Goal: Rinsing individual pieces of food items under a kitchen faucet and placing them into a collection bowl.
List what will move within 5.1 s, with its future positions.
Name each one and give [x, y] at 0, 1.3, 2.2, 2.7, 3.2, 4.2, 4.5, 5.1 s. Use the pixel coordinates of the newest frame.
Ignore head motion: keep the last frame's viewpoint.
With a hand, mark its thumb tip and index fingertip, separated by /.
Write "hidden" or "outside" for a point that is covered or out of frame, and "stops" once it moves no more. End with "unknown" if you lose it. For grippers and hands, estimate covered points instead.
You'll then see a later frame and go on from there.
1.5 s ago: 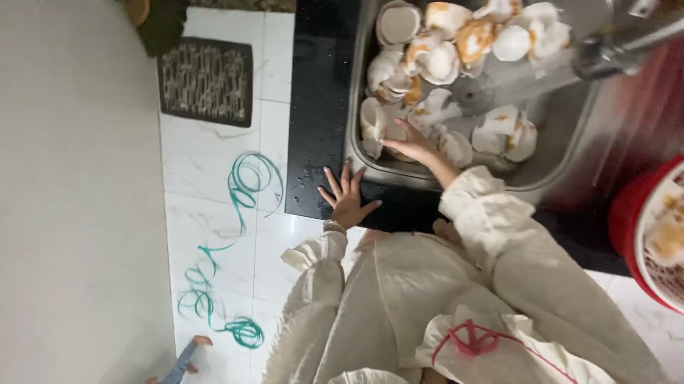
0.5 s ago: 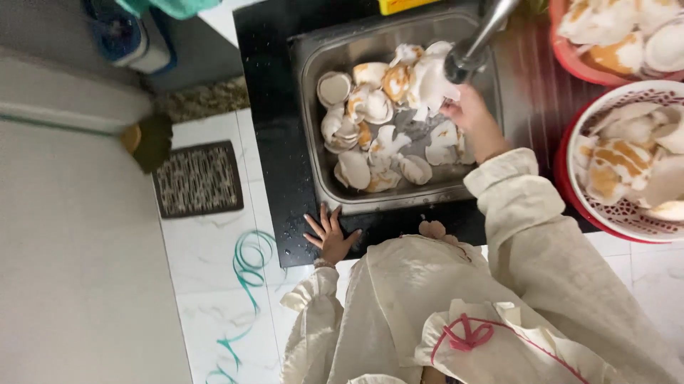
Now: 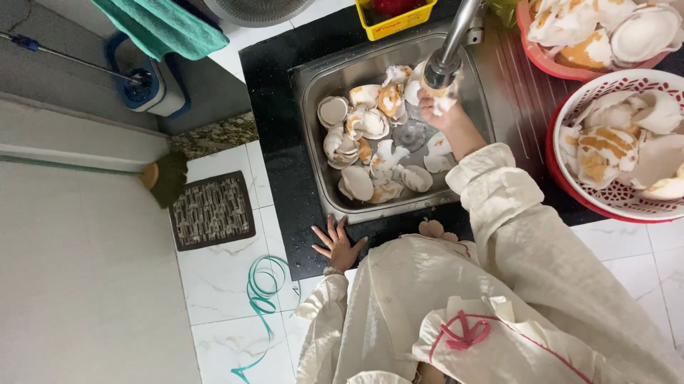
large white coconut piece with tan patch: [438, 87] [448, 120] [655, 143] stops
rounded coconut piece with orange patches: [356, 182] [356, 182] [356, 182] [348, 179] [367, 154] [408, 91] [422, 83] [396, 116]
left hand: [367, 238]/[344, 216] [359, 239]/[338, 217] [362, 239]/[340, 218] [363, 239]/[339, 215] [363, 238]/[340, 216] [361, 234]/[341, 214] [371, 182]/[352, 171] [392, 115]/[384, 121]
right hand: [442, 82]/[425, 82] [472, 104]/[487, 79] [513, 150]/[516, 136] [345, 197]/[354, 184] [371, 156]/[373, 157] [427, 81]/[416, 80] [411, 98]/[413, 94] [445, 148]/[446, 131]

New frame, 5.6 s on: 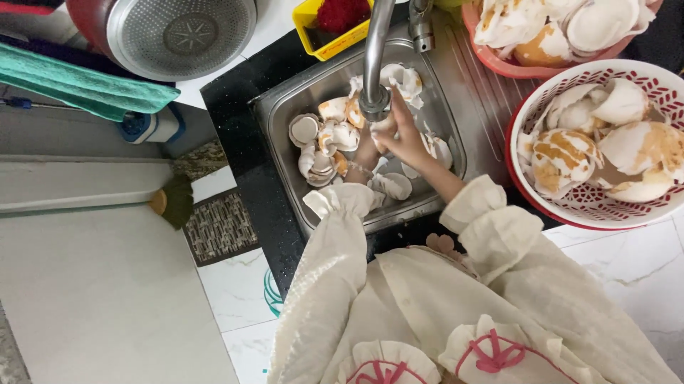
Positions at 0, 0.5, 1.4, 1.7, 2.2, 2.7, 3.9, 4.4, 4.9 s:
rounded coconut piece with orange patches: [378, 126] [374, 122] [376, 135] [379, 135] [390, 127] [443, 109] [675, 152] stops
large ragged white coconut piece: [369, 166] [369, 166] [369, 166] [369, 166] [369, 166] [369, 166] [375, 163] [385, 136] [400, 125]
left hand: [390, 120]/[373, 100] [369, 111]/[383, 110] [357, 127]/[373, 119] [362, 129]/[377, 123] [385, 122]/[393, 119] [394, 113]/[392, 105] [383, 178]/[372, 169] [380, 138]/[359, 122] [381, 123]/[375, 122]
right hand: [370, 132]/[386, 88] [371, 114]/[367, 98] [391, 113]/[390, 107] [395, 111]/[394, 109] [407, 99]/[399, 118] [443, 121]/[455, 107] [573, 214]/[610, 212] [433, 152]/[433, 144] [403, 120]/[409, 115]

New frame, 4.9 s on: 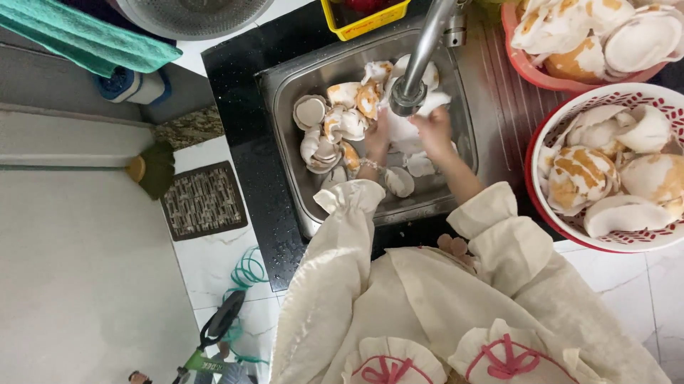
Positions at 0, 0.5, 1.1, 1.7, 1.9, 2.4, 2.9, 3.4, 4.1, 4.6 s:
large ragged white coconut piece: [408, 122] [389, 121] [422, 130] [617, 144] [610, 156] stops
oval coconut piece with orange back: [399, 181] [399, 181] [399, 181] [399, 181] [399, 181] [399, 181] [392, 183] [390, 132] [399, 122] [383, 125]
left hand: [389, 116]/[381, 114] [377, 124]/[388, 122] [424, 182]/[436, 157] [414, 215]/[422, 201] [399, 210]/[406, 195] [356, 228]/[350, 214] [356, 228]/[351, 216] [365, 212]/[362, 198] [396, 124]/[373, 118] [393, 121]/[395, 122]
right hand: [413, 117]/[420, 112] [422, 147]/[416, 137] [425, 130]/[417, 130] [634, 144]/[655, 121] [661, 140]/outside [413, 179]/[407, 158] [383, 192]/[384, 169] [396, 123]/[402, 119] [414, 113]/[411, 100] [388, 160]/[389, 121]

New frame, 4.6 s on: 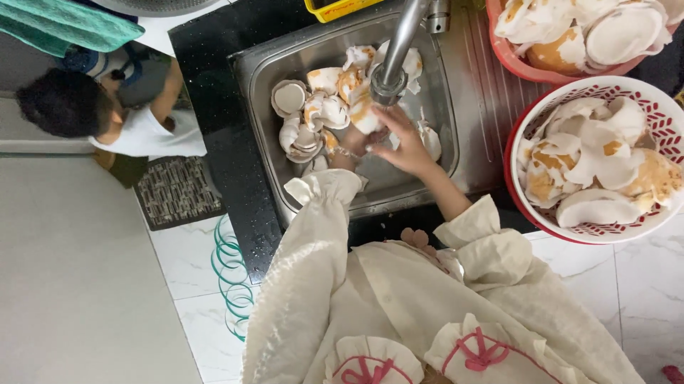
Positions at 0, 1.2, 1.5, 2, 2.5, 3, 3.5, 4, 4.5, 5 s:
oval coconut piece with orange back: [366, 112] [624, 103] [577, 115] stops
torn coconut piece with orange patch: [405, 144] [405, 144] [405, 144] [403, 141] [392, 160] [378, 116] [380, 104] [390, 107] [386, 120] [428, 134]
left hand: [375, 108]/[377, 109] [341, 184]/[342, 177] [336, 194]/[335, 184] [315, 235]/[312, 222] [306, 235]/[304, 226] [309, 228]/[310, 216] [332, 189]/[324, 171] [379, 127]/[375, 120] [387, 108]/[367, 106] [390, 144]/[394, 129]
right hand: [369, 149]/[371, 108] [639, 137]/[674, 84] [542, 142]/[563, 101] [392, 147]/[396, 119] [385, 144]/[389, 147] [381, 96]/[378, 97] [391, 86]/[384, 80] [398, 92]/[404, 92] [411, 133]/[420, 116] [430, 137]/[444, 120]

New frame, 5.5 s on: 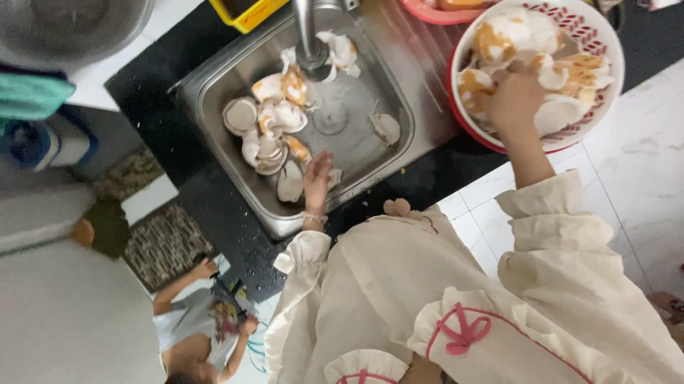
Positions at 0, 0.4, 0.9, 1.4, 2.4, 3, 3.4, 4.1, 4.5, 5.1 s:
curved coconut piece with orange skin: [386, 128] [385, 127] [347, 117] [338, 94] [323, 99] [571, 19] [585, 32] stops
small orange-skinned coconut piece: hidden hidden hidden hidden hidden hidden hidden [257, 161] [266, 159] [299, 82]
left hand: [328, 162]/[326, 152] [317, 186]/[310, 176] [315, 180]/[310, 173] [319, 92]/[308, 90] [321, 136]/[313, 110] [303, 198]/[303, 190] [300, 207]/[293, 201] [291, 225]/[267, 218] stops
right hand: [476, 97]/[494, 85] [362, 147]/[366, 137] [350, 129]/[348, 127] [350, 120]/[349, 113] [325, 86]/[322, 90] [578, 18]/outside [526, 53]/[569, 20] [264, 169]/[257, 155] [272, 161]/[271, 154] [314, 68]/[304, 73]

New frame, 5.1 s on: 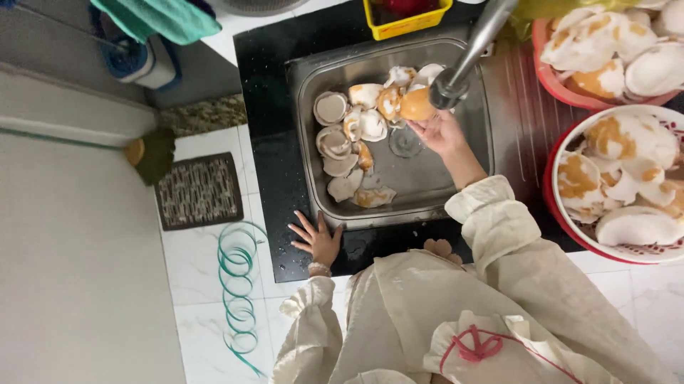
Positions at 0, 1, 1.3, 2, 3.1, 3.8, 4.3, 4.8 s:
small orange-skinned coconut piece: [417, 103] [444, 129] [590, 145] outside outside stops
small white coconut cup piece: [332, 142] [339, 144] [344, 141] [425, 101] [430, 119] [460, 183] [644, 179] [658, 183]
left hand: [344, 226]/[320, 210] [360, 163]/[350, 155] [357, 147]/[346, 138] [414, 97]/[416, 88] [434, 126]/[427, 117] [431, 175]/[434, 173] [388, 199]/[393, 191] [362, 195]/[357, 194]
right hand: [434, 97]/[421, 97] [447, 147]/[449, 148] [599, 167]/[602, 164] outside [546, 184]/[553, 176] [434, 199]/[460, 156] [607, 193]/[646, 158] [655, 249]/[677, 238]

